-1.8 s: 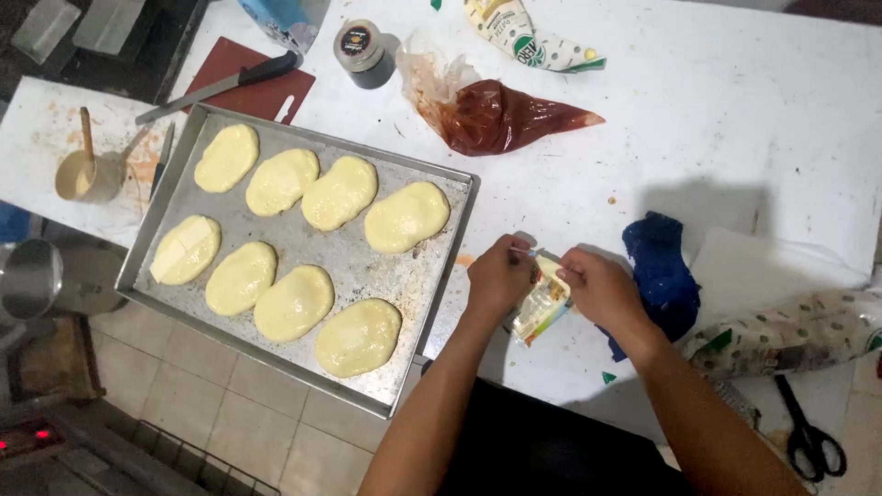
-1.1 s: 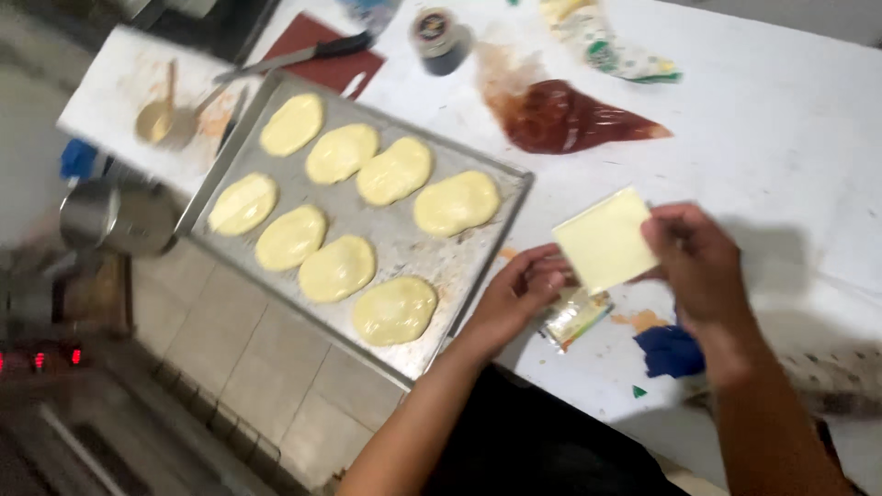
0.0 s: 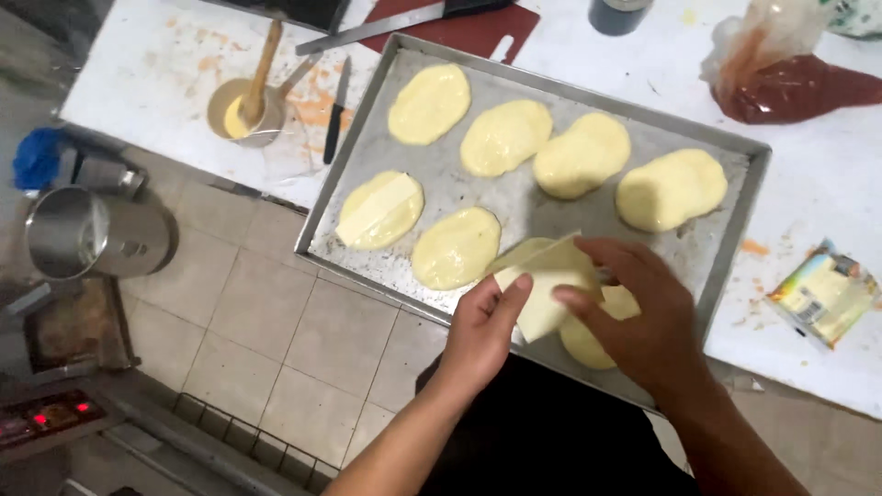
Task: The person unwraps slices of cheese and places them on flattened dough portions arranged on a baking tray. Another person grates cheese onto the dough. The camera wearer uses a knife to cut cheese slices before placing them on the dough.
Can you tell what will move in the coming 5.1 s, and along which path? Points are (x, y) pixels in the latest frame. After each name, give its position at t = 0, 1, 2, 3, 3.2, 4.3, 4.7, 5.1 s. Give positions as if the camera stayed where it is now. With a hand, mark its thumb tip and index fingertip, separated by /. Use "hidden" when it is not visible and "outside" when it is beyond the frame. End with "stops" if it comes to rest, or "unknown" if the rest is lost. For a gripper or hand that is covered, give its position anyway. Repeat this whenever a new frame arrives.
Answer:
plastic-wrapped cheese slice: (549, 285) (515, 213) (385, 132) (397, 137) (413, 139) (389, 148) (350, 150) (325, 179)
left hand: (525, 275)/(540, 291) (463, 216)/(446, 162) (358, 130)/(379, 127) (387, 173)/(396, 153) (396, 171)/(409, 161) (354, 137)/(367, 135) (319, 125)/(335, 120) (312, 148)/(332, 151)
right hand: (559, 294)/(584, 241) (538, 229)/(539, 239) (388, 183)/(390, 155) (389, 136)/(403, 132) (426, 129)/(422, 126) (422, 161)/(426, 170) (408, 153)/(405, 173) (356, 155)/(362, 149)

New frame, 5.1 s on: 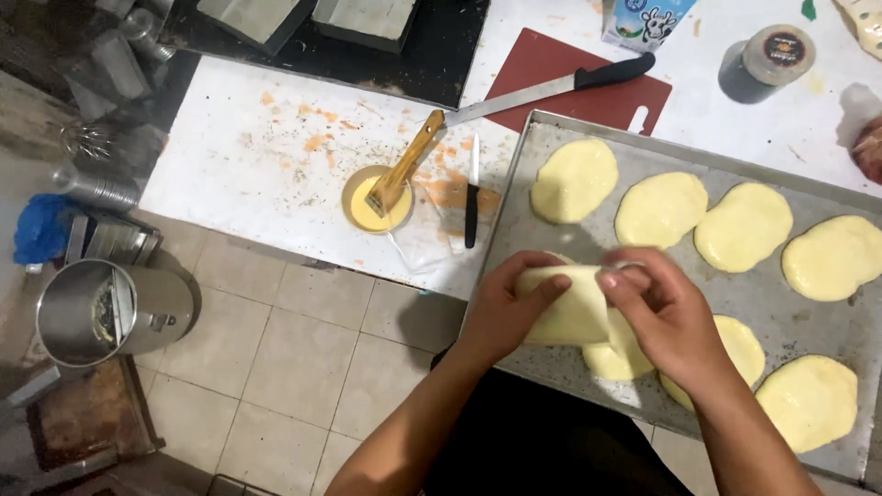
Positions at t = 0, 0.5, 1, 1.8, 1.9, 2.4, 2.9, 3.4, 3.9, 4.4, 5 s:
plastic-wrapped cheese slice: (565, 304) (612, 277) (623, 278) (627, 335) (627, 336) (594, 304) (592, 314) (588, 314) (587, 319) (583, 319) (580, 304)
left hand: (565, 278)/(561, 271) (623, 278)/(611, 257) (634, 278)/(634, 264) (615, 308)/(620, 297) (617, 309)/(622, 298) (568, 268)/(562, 270) (572, 292)/(572, 264) (574, 293)/(571, 257) (577, 294)/(572, 260) (567, 292)/(556, 255) (571, 276)/(571, 280)
right hand: (606, 280)/(599, 269) (623, 272)/(611, 272) (641, 271)/(626, 287) (642, 292)/(622, 300) (636, 300)/(621, 301) (604, 301)/(599, 294) (612, 290)/(605, 292) (575, 302)/(602, 280) (595, 282)/(589, 287) (572, 291)/(574, 282) (637, 283)/(624, 276)

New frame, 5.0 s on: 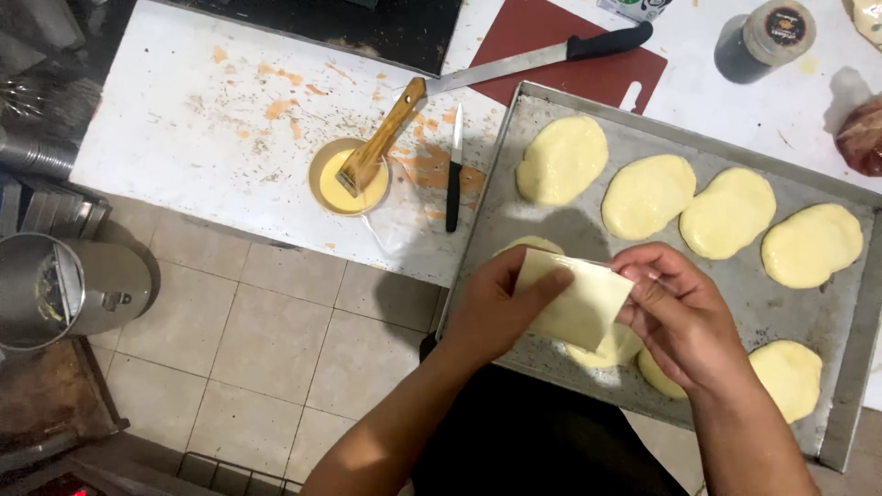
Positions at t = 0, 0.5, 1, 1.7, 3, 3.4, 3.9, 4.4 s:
plastic-wrapped cheese slice: (572, 299) (548, 264) (573, 258) (615, 282) (595, 280) (592, 278) (560, 276) (735, 296)
left hand: (565, 272)/(563, 273) (525, 231)/(520, 228) (545, 226)/(548, 225) (590, 270)/(594, 258) (590, 277)/(592, 258) (586, 275)/(600, 254) (524, 291)/(558, 282) unknown
right hand: (631, 277)/(617, 269) (616, 319)/(635, 281) (609, 308)/(630, 287) (642, 303)/(671, 290) (649, 313)/(638, 315) (638, 317)/(634, 315) (588, 317)/(579, 309) (734, 353)/(717, 337)

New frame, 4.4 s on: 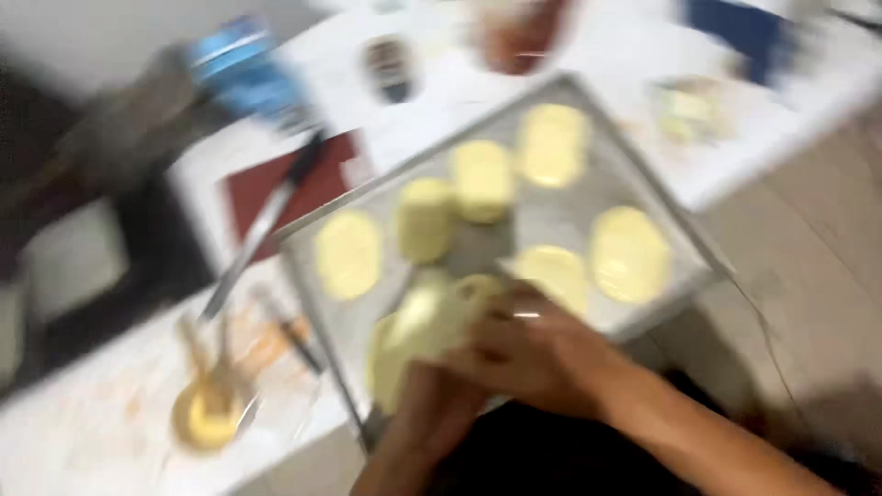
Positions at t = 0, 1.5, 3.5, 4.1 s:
plastic-wrapped cheese slice: (430, 324) (505, 290) (690, 217) (700, 197)
right hand: (464, 362)/(448, 360) (536, 224)/(508, 227) (741, 144)/(735, 180) (700, 131)/(700, 142)

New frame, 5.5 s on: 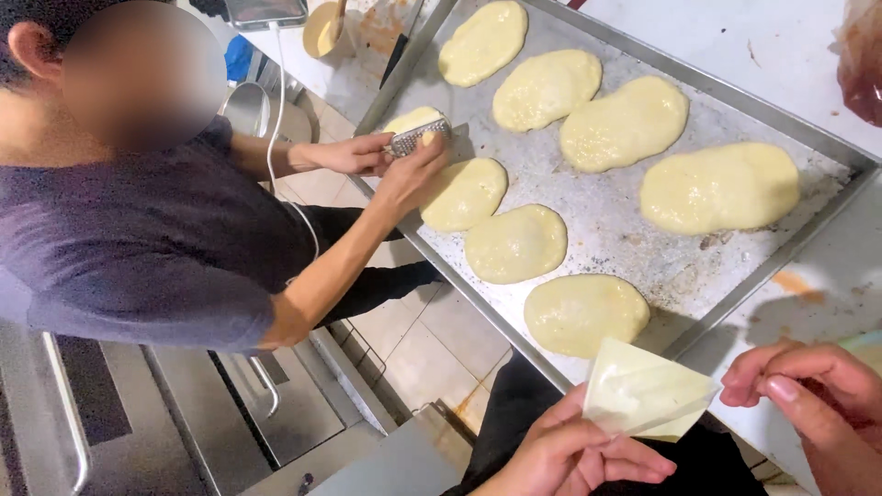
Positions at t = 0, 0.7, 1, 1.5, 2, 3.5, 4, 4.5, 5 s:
plastic-wrapped cheese slice: (648, 393) (657, 405) (653, 406) (653, 413) (605, 393) (682, 433) (665, 440) (566, 394) (549, 411)
left hand: (615, 433)/(638, 375) (626, 444)/(652, 384) (622, 445)/(646, 384) (616, 455)/(644, 385) (543, 434)/(588, 391) outside/(669, 410) outside/(658, 415) (538, 435)/(575, 368) (517, 440)/(563, 406)
right hand: (771, 387)/(758, 392) (772, 389)/(760, 397) (769, 390)/(753, 400) (782, 409)/(765, 411) (757, 413)/(744, 417) outside outside (736, 434)/(733, 394) (693, 437)/(706, 403)

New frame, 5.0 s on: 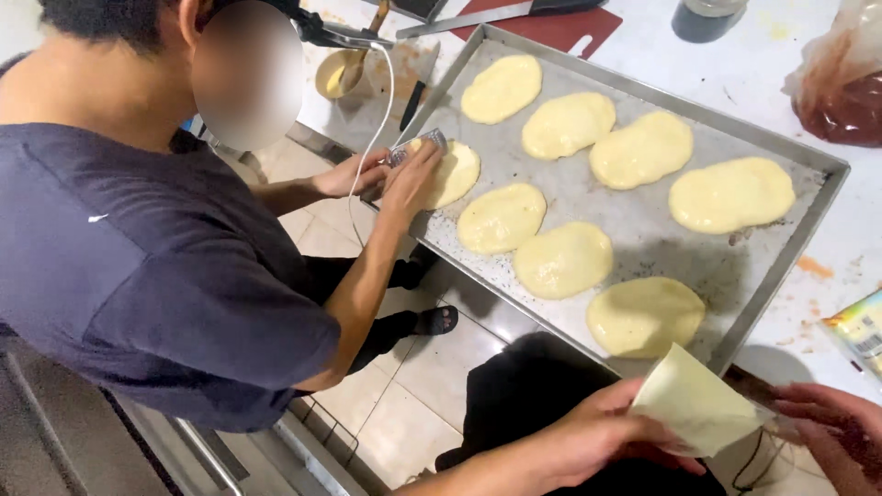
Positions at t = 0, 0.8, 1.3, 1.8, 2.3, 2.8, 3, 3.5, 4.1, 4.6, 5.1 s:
plastic-wrapped cheese slice: (693, 404) (700, 414) (705, 417) (737, 429) (809, 430) (866, 440) outside (877, 411) (728, 318) (698, 316) (729, 254)
left hand: (678, 439)/(694, 400) (681, 446)/(702, 409) (687, 450)/(707, 412) (716, 467)/(739, 423) (829, 484)/(817, 424) outside/(846, 399) outside/(865, 392) outside/(871, 348) (720, 325)/(707, 306) (687, 336)/(670, 308) (714, 274)/(679, 284)
right hand: (796, 415)/(790, 382) (795, 438)/(783, 404) (786, 436)/(775, 400) (829, 433)/(794, 400) (830, 428)/(793, 387) (868, 419)/(837, 376) outside/(858, 372) (878, 393)/(857, 338) (760, 325)/(778, 278) (721, 324)/(757, 283) (754, 249)/(797, 210)

